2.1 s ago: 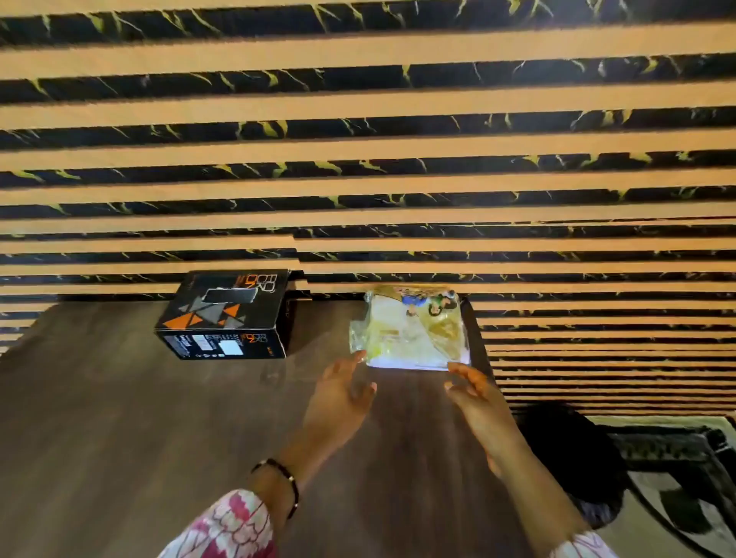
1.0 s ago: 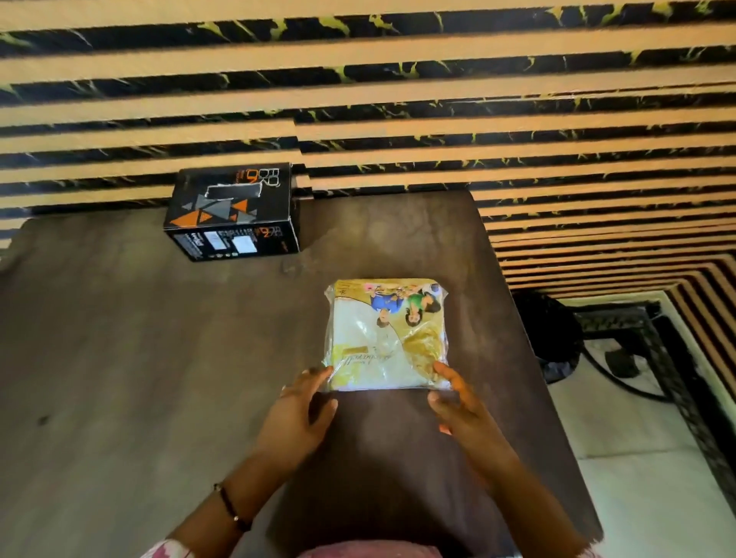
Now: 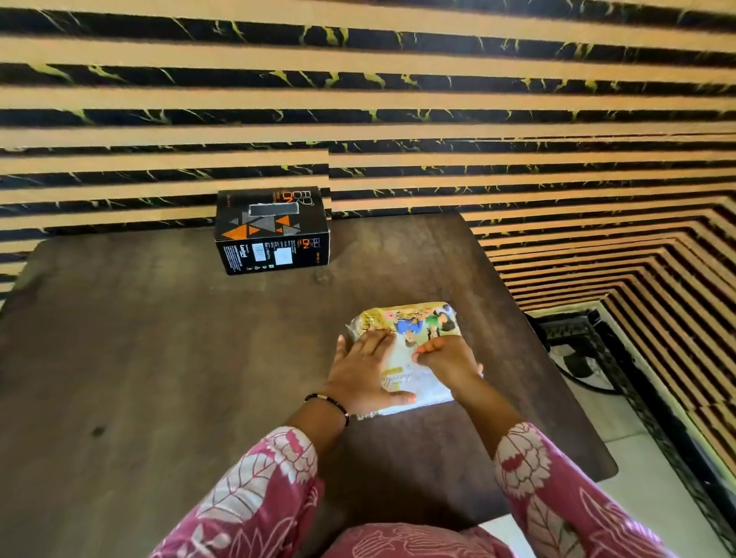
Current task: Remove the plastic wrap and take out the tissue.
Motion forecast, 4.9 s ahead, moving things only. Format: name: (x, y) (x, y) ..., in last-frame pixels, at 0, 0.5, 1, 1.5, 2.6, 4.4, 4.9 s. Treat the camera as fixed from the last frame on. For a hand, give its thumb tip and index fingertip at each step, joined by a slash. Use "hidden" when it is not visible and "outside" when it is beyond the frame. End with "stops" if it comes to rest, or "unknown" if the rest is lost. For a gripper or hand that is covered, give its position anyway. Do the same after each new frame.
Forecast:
clear and yellow printed plastic wrap: (408, 357) (406, 357) (411, 356) (415, 356) (431, 358) (449, 355) (447, 365)
stack of white tissues with orange border: (408, 362) (406, 362) (409, 361) (410, 361) (408, 346) (418, 350) (414, 359)
left hand: (414, 394)/(392, 330) (414, 397)/(393, 330) (422, 396)/(393, 330) (427, 397)/(389, 331) (429, 367)/(405, 321) (496, 377)/(489, 350) (471, 357)/(453, 329)
right hand: (408, 358)/(417, 353) (412, 360)/(407, 352) (407, 341)/(414, 345) (419, 352)/(417, 349) (489, 482)/(471, 460) (491, 355)/(475, 337) (441, 356)/(437, 347)

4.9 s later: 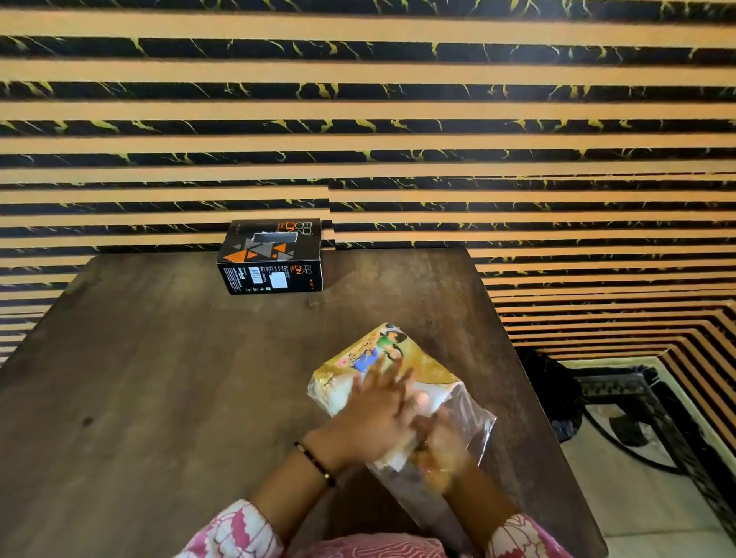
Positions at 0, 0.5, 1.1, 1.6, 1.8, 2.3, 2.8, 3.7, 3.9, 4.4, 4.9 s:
clear and yellow printed plastic wrap: (397, 397) (378, 408) (350, 431) (320, 429) (311, 421) (295, 418) (291, 422) (132, 427) (121, 417) (106, 413) (69, 424)
stack of white tissues with orange border: (385, 391) (376, 409) (387, 423) (436, 405) (467, 375) (457, 384) (466, 386) stops
left hand: (420, 391)/(414, 361) (316, 349)/(312, 377) (356, 402)/(351, 358) (327, 423)/(310, 383) (316, 420)/(292, 383) (310, 413)/(277, 386) (326, 438)/(297, 399) (76, 433)/(46, 419) (65, 458)/(35, 429) (39, 447)/(22, 411) (214, 316)/(189, 295)
right hand: (397, 388)/(397, 378) (398, 422)/(402, 398) (410, 438)/(406, 404) (461, 425)/(456, 396) (480, 407)/(478, 388) (451, 433)/(452, 421) (369, 465)/(351, 445) (103, 467)/(113, 427) (126, 438)/(98, 411) (151, 442)/(123, 416) (309, 322)/(319, 309)

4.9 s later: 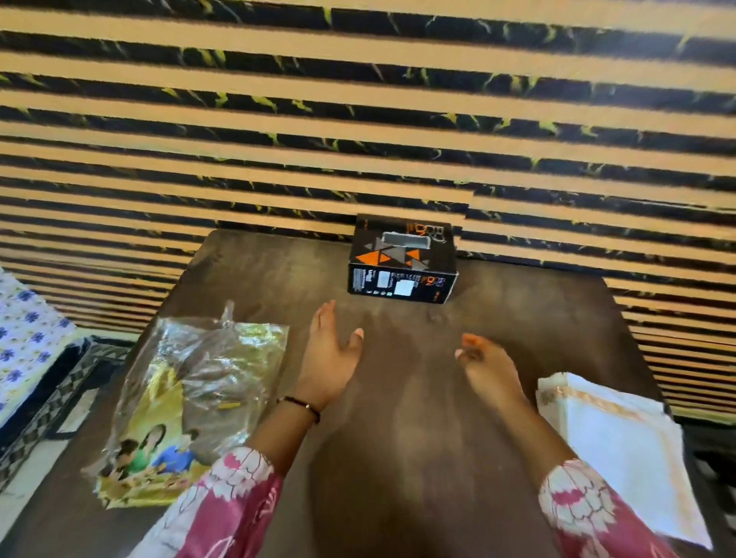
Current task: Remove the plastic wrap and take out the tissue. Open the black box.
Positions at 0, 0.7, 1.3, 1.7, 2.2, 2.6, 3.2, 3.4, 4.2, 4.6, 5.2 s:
black box with orange triangles: (403, 258) (405, 260) (409, 370) (415, 402) (389, 422) (387, 424) (388, 426) (389, 426) (387, 426) (384, 423) (390, 430)
left hand: (361, 330)/(332, 300) (379, 284)/(354, 259) (372, 429)/(341, 375) (392, 404)/(369, 354) (425, 423)/(397, 358) (426, 426)/(395, 359) (423, 424)/(396, 358) (423, 424)/(395, 358) (425, 423)/(398, 362) (471, 421)/(448, 364) (474, 423)/(440, 366)
right hand: (457, 351)/(461, 335) (444, 288)/(458, 269) (474, 450)/(479, 402) (499, 445)/(501, 408) (474, 467)/(470, 430) (465, 442)/(464, 434) (465, 441)/(469, 437) (466, 442)/(470, 438) (510, 431)/(503, 413) (471, 480)/(501, 429) (476, 457)/(462, 420)

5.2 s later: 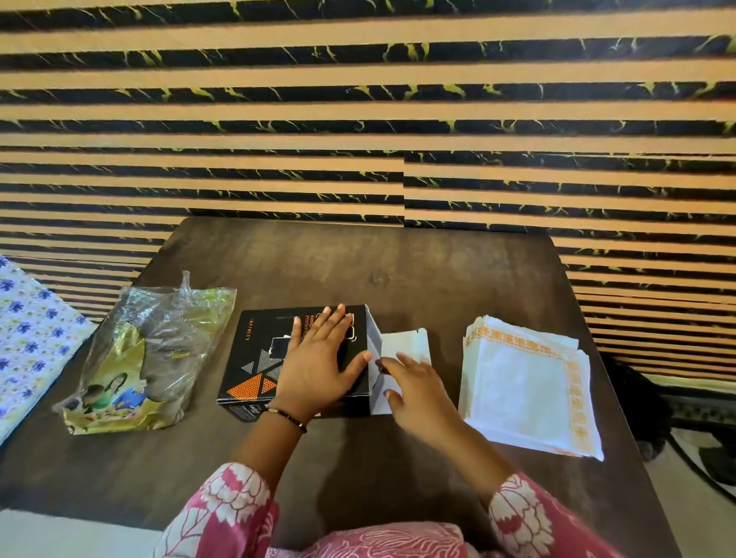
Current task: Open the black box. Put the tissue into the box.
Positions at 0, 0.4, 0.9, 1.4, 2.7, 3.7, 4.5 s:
stack of white tissues with orange border: (529, 388) (529, 388) (529, 388) (529, 388) (529, 388) (533, 355) (460, 348)
left hand: (369, 348)/(351, 307) (395, 383)/(351, 312) (387, 413)/(353, 319) (380, 424)/(354, 319) (387, 373)/(364, 318) (445, 326)/(460, 342) (400, 308)/(454, 314)
right hand: (382, 385)/(374, 355) (394, 426)/(366, 423) (401, 358)/(386, 341) (383, 335)/(363, 313) (452, 424)/(487, 373) (537, 346)/(544, 322) (543, 344)/(488, 340)

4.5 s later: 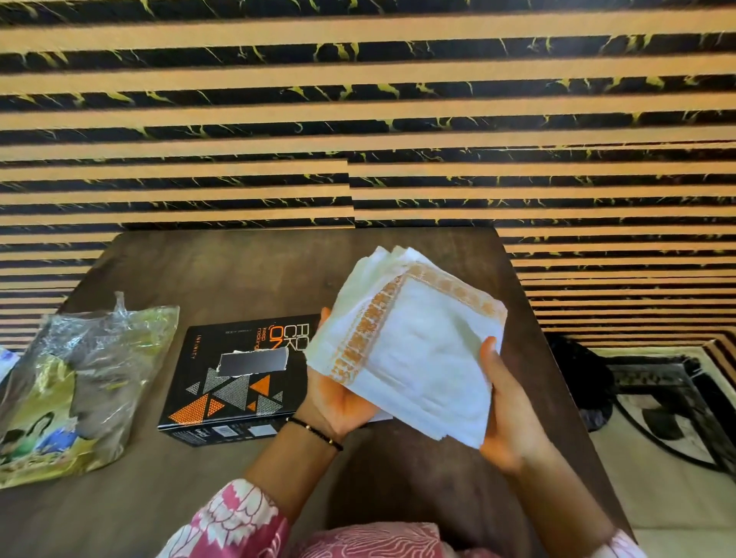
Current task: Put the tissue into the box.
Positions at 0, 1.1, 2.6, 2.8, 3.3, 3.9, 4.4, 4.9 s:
stack of white tissues with orange border: (408, 345) (440, 341) (382, 387) (376, 385) (372, 407) (367, 399) (363, 394) (363, 402)
left hand: (346, 311)/(401, 312) (349, 324)/(339, 298) (330, 409)/(309, 335) (329, 403)/(308, 331) stops
right hand: (482, 334)/(433, 335) (473, 361)/(452, 335) (404, 370)/(396, 351) (395, 390)/(393, 361) (397, 409)/(393, 368) (393, 384)/(377, 360) (371, 396)/(376, 353) (371, 378)/(380, 361)

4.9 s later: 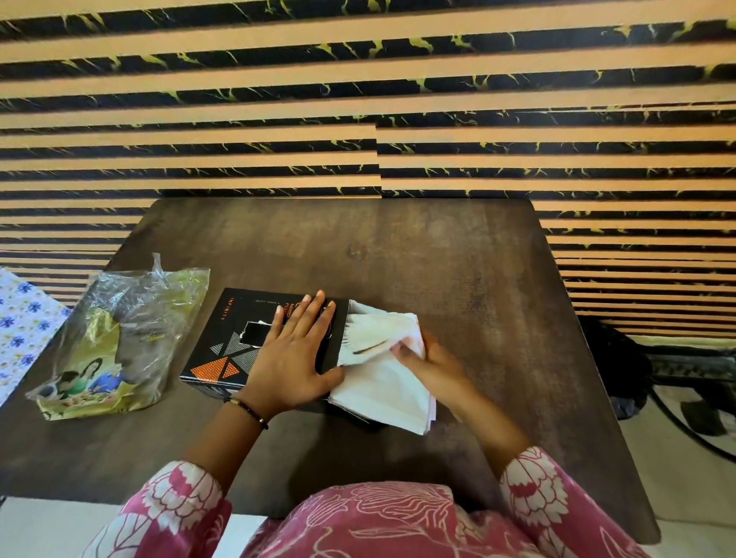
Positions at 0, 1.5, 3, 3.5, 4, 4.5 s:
stack of white tissues with orange border: (381, 367) (373, 364) (377, 362) (377, 361) (377, 361) (367, 359)
right hand: (389, 343)/(399, 329) (377, 382)/(365, 356) (361, 356)/(345, 341) (392, 374)/(403, 362) (385, 374)/(410, 358) (371, 375)/(403, 335)

